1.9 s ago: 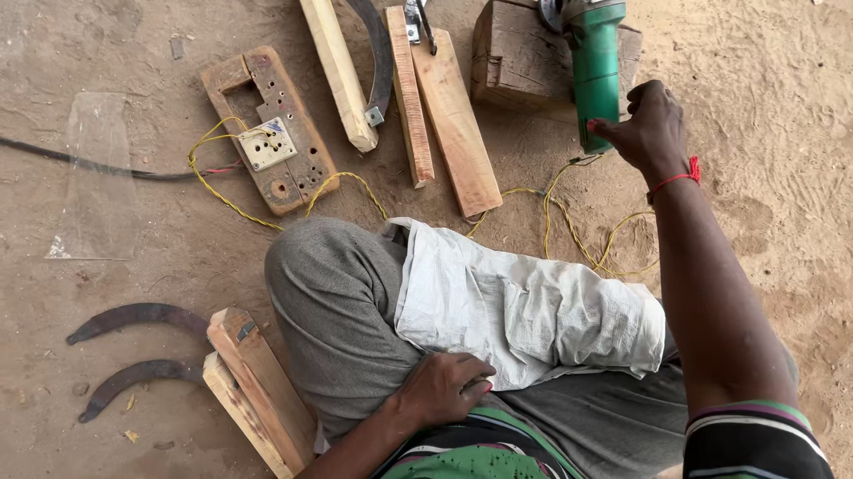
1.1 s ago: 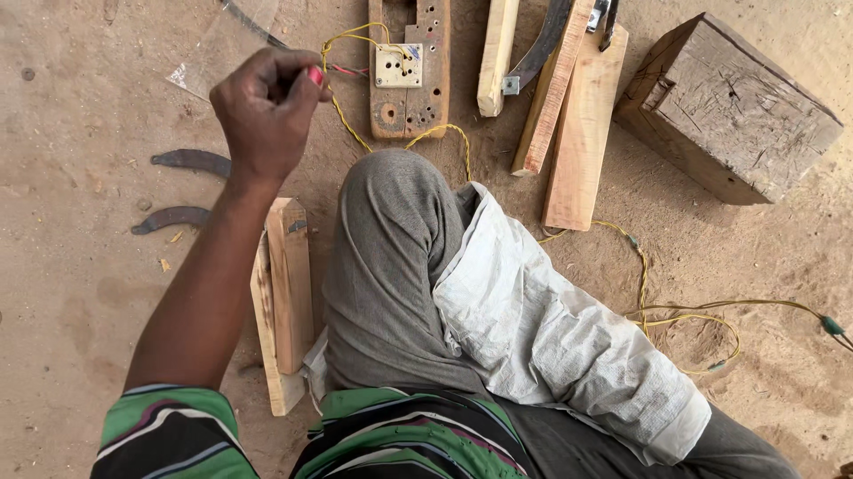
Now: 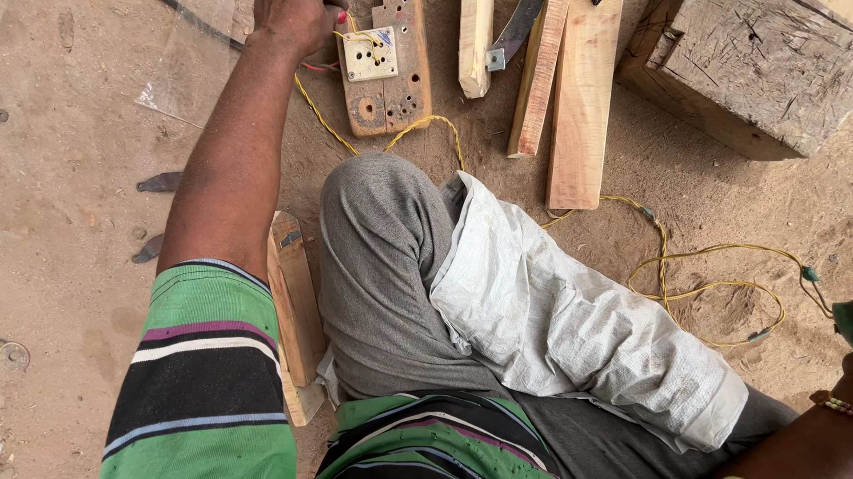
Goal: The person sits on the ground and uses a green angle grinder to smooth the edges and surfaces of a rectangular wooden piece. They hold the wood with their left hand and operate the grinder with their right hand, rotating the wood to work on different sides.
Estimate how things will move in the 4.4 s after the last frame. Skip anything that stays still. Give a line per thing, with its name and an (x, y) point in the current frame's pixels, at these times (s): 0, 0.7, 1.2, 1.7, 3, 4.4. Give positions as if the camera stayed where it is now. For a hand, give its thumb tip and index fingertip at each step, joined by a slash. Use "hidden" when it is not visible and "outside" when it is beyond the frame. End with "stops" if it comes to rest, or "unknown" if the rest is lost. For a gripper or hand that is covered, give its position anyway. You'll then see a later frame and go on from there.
green angle grinder: (845, 322) outside outside outside outside outside
wide wooden piece with shiny curved blade: (582, 101) (582, 101) (582, 101) (582, 101) (582, 101) (570, 161)
reddish wooden piece with shiny curved blade: (537, 73) (537, 73) (537, 73) (537, 73) outside (611, 50)
yellow electrical wire: (299, 82) (319, 119) (327, 125) (340, 136) (320, 63) (320, 63)
left hand: (347, 9)/(344, 7) (354, 15)/(341, 16) (357, 9)/(346, 5) outside (578, 77)/(556, 4) (574, 227)/(589, 133)

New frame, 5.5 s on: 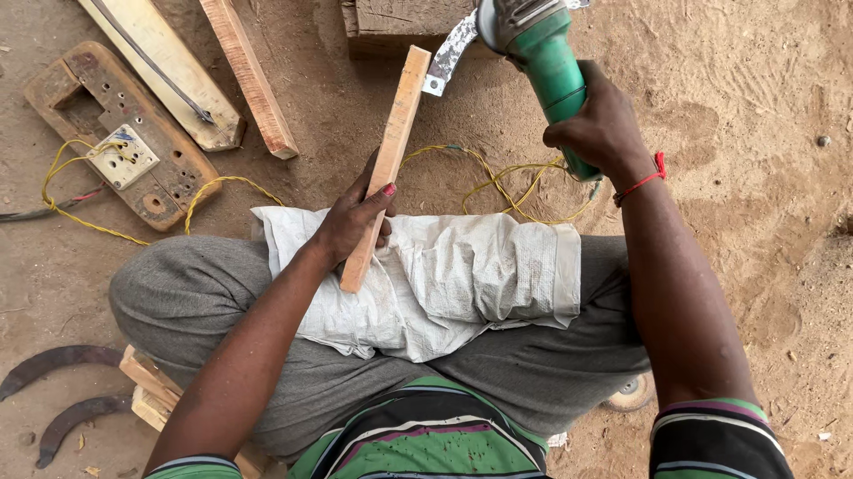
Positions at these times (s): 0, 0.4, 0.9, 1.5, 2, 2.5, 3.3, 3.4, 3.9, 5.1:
green angle grinder: (549, 69) (522, 86) (528, 73) (510, 88) (509, 95) (512, 90) (515, 77) (516, 77) (501, 94) (512, 88)
wide wooden piece with shiny curved blade: (385, 168) (385, 170) (384, 174) (379, 173) (379, 174) (377, 174) (380, 192) (387, 202) (388, 211) (404, 243)
left hand: (394, 190)/(381, 153) (390, 186)/(391, 172) (388, 183)/(392, 166) (392, 194)/(386, 170) (391, 194)/(385, 165) (388, 194)/(381, 160) (394, 212)/(385, 180) (396, 217)/(388, 184) (393, 226)/(399, 205) (433, 277)/(393, 204)
right hand: (550, 138)/(570, 74) (527, 147)/(542, 72) (525, 139)/(546, 63) (515, 153)/(532, 77) (516, 160)/(530, 88) (519, 163)/(532, 79) (512, 149)/(533, 68) (506, 154)/(535, 66) (511, 154)/(525, 71) (506, 155)/(527, 87)

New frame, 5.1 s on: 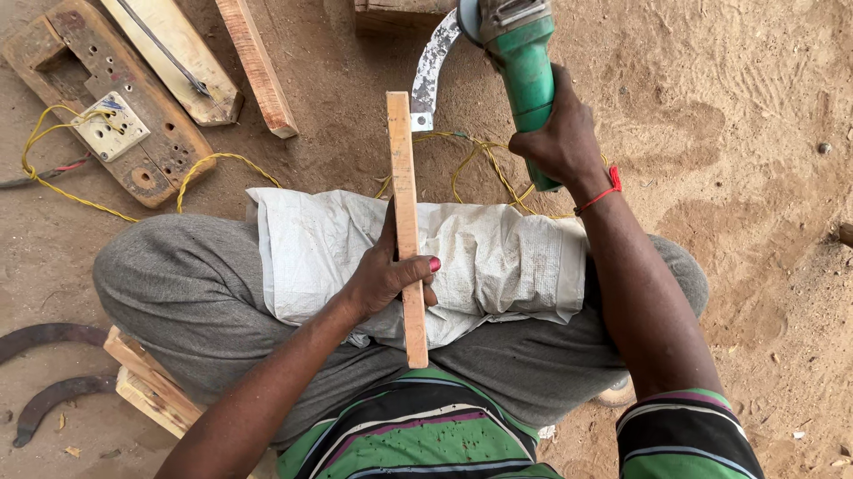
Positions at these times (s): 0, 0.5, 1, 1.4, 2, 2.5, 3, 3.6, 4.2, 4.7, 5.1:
green angle grinder: (524, 75) (520, 72) (506, 77) (528, 62) (532, 55) (541, 50) (530, 49) (504, 81) (502, 94) (494, 97) (499, 80)
wide wooden piece with shiny curved blade: (407, 229) (411, 239) (413, 244) (410, 248) (412, 252) (407, 250) (383, 212) (373, 189) (375, 188) (384, 190) (390, 190)
left hand: (435, 265)/(396, 189) (440, 273)/(400, 202) (440, 277)/(406, 208) (437, 278)/(403, 215) (438, 279)/(407, 214) (432, 278)/(395, 207) (401, 242)/(403, 222) (384, 231)/(372, 184) (383, 232)/(368, 179) (397, 235)/(366, 153) (402, 239)/(362, 165)
right hand: (514, 144)/(539, 75) (512, 138)/(539, 78) (507, 141)/(532, 78) (518, 130)/(547, 73) (524, 123)/(554, 66) (526, 119)/(556, 65) (517, 123)/(544, 69) (508, 150)/(522, 90) (507, 162)/(522, 104) (508, 163)/(521, 98) (511, 155)/(523, 90)

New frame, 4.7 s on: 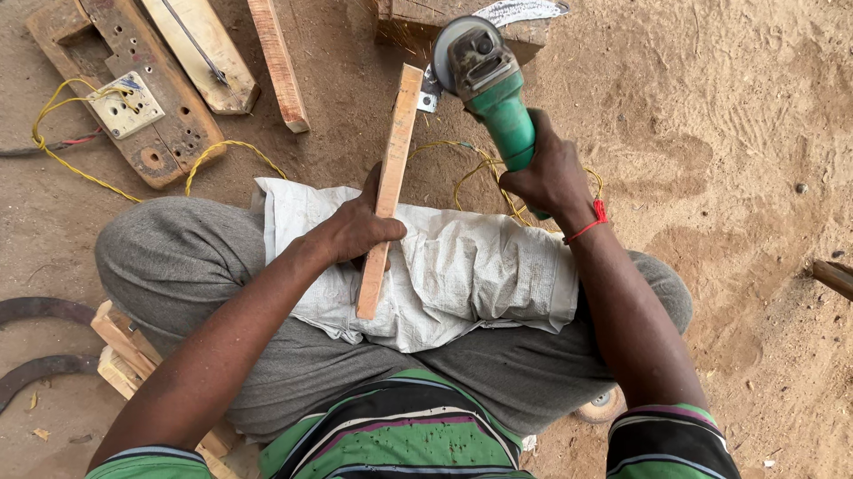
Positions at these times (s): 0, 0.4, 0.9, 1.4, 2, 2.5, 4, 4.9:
green angle grinder: (501, 112) (508, 96) (493, 108) (506, 85) (595, 55) (573, 58) (584, 59) (580, 81)
wide wooden piece with shiny curved blade: (389, 190) (395, 191) (398, 192) (400, 192) (399, 196) (395, 204) (425, 225) (434, 228)
left hand: (399, 235)/(374, 154) (403, 239)/(369, 166) (408, 241)/(371, 166) (409, 240)/(371, 167) (405, 243)/(377, 170) (403, 245)/(384, 173) (446, 230)/(422, 199) (461, 231)/(439, 207)
right hand: (510, 174)/(526, 114) (514, 167)/(529, 107) (511, 168)/(525, 106) (513, 149)/(530, 90) (563, 109)/(611, 51) (548, 114)/(586, 63) (558, 121)/(597, 73) (562, 123)/(602, 72)

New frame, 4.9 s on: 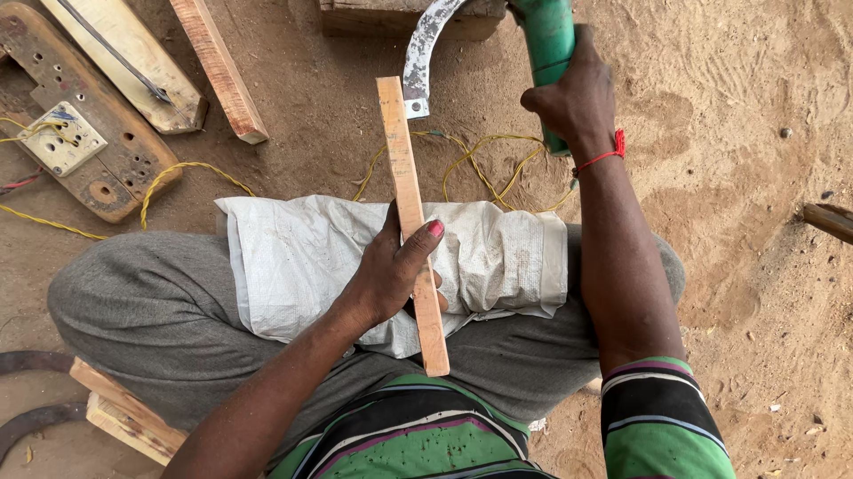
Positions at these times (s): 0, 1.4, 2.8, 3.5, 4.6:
green angle grinder: (549, 47) (526, 68) (477, 88) (474, 88) (472, 66)
wide wooden piece with shiny curved blade: (412, 225) (372, 204) (344, 185) (341, 185) (361, 235)
left hand: (439, 226)/(416, 200) (391, 211)/(391, 206) (363, 206)/(349, 181) (358, 205)/(350, 188) (369, 236)/(388, 257)
right hand: (535, 94)/(570, 34) (508, 114)/(534, 55) (490, 151)/(501, 88) (484, 157)/(492, 89) (477, 142)/(495, 83)

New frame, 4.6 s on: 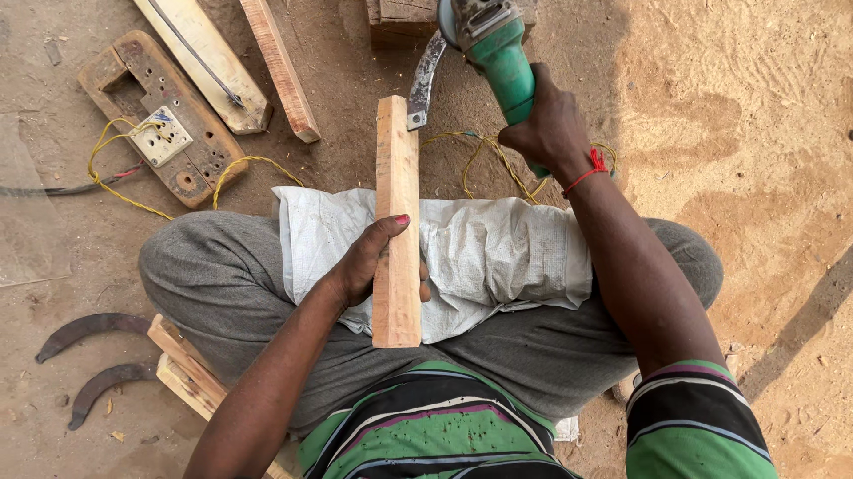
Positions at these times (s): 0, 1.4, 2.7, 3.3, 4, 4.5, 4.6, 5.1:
green angle grinder: (505, 69) (558, 36) (485, 71) (495, 89) (574, 31) (574, 29) (602, 34) (511, 78)
wide wooden piece with shiny curved blade: (396, 221) (399, 223) (418, 196) (421, 193) (436, 195) (429, 196) stops
left hand: (402, 219)/(420, 244) (412, 236)/(411, 218) (435, 223)/(402, 173) (438, 225)/(403, 174) (455, 237)/(392, 175) (448, 239)/(394, 179) stops
right hand: (510, 140)/(528, 85) (541, 106)/(574, 53) (511, 138)/(519, 81) (525, 151)/(528, 91) (550, 96)/(574, 38) (558, 93)/(577, 41) (575, 85)/(593, 45) (526, 142)/(536, 79)

